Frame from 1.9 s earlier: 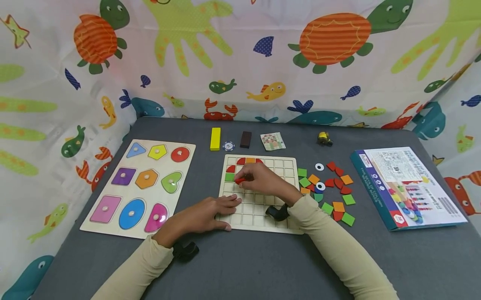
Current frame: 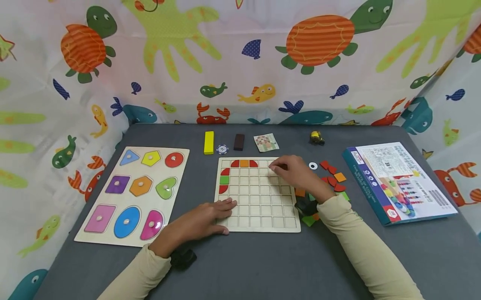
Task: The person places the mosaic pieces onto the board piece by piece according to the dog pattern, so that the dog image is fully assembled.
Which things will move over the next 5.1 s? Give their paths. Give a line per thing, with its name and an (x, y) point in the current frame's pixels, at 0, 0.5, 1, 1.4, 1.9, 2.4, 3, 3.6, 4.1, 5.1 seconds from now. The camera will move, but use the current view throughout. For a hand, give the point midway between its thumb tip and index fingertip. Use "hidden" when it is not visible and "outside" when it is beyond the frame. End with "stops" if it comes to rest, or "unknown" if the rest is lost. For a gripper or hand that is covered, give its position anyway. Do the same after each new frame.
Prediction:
white round eye tile: (313, 166) (313, 166) (313, 166) (312, 166) (311, 165) (291, 163) (263, 167) (240, 173) (234, 172) (234, 171)
right hand: (272, 167) (307, 162) (312, 164) (312, 165) (309, 165) (292, 162) (264, 167) (242, 170) (234, 169) (234, 169)

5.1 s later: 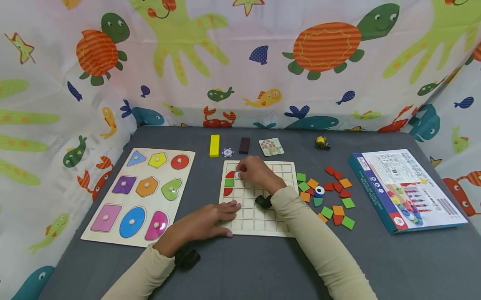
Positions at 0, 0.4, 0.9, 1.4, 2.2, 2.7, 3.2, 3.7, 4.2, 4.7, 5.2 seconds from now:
red triangle tile: (310, 192) (310, 192) (310, 192) (310, 192) (310, 192) (311, 191) (310, 187) (286, 180) (261, 176) (249, 174) (248, 176)
right hand: (239, 172) (244, 170) (269, 174) (294, 183) (312, 188) (312, 192) (309, 185) (287, 179) (262, 174) (251, 171) (250, 173)

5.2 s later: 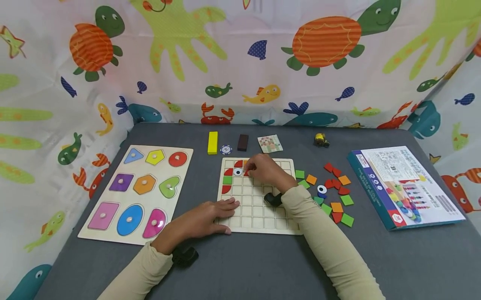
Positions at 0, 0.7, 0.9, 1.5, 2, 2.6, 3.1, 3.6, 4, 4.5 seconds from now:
white round eye tile: (322, 189) (322, 189) (322, 189) (322, 189) (322, 189) (320, 188) (297, 178) (269, 172) (261, 170) (257, 172)
right hand: (249, 170) (252, 171) (261, 171) (303, 175) (320, 184) (318, 187) (297, 177) (270, 169) (262, 167) (257, 169)

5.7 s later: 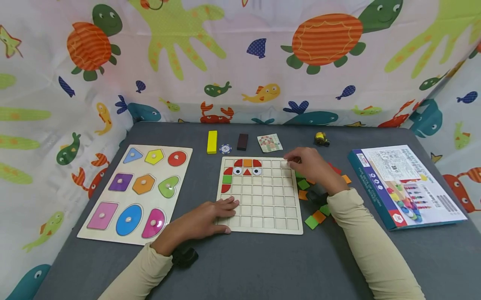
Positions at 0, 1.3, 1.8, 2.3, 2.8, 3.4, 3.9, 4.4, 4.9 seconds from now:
red quarter-circle tile: (329, 167) (329, 167) (324, 166) (315, 161) (288, 163) (258, 169) (242, 175) (236, 180) (237, 179)
right hand: (287, 161) (326, 166) (319, 168) (313, 161) (288, 162) (259, 167) (242, 173) (236, 179) (237, 178)

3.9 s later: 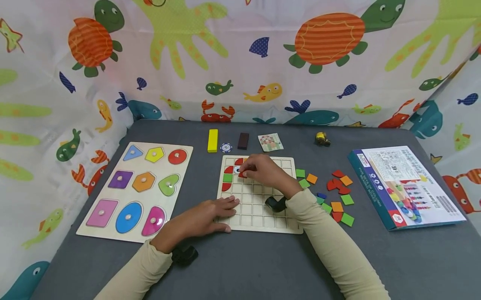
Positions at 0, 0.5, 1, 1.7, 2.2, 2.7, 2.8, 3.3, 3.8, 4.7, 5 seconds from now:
red quarter-circle tile: (338, 173) (338, 173) (338, 173) (338, 173) (338, 173) (338, 173) (338, 173) (338, 173) (331, 178) (279, 173) (260, 178)
right hand: (243, 172) (237, 178) (238, 177) (240, 174) (270, 165) (306, 166) (312, 166) (330, 173) (330, 177) (278, 173) (259, 176)

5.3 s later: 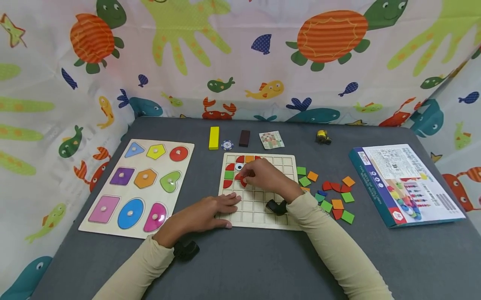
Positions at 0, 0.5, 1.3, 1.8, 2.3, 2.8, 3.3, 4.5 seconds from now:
orange square tile: (305, 190) (305, 190) (305, 190) (305, 190) (305, 190) (307, 191) (290, 186) (250, 184)
right hand: (244, 178) (239, 180) (254, 172) (293, 166) (308, 183) (306, 192) (289, 182) (249, 183)

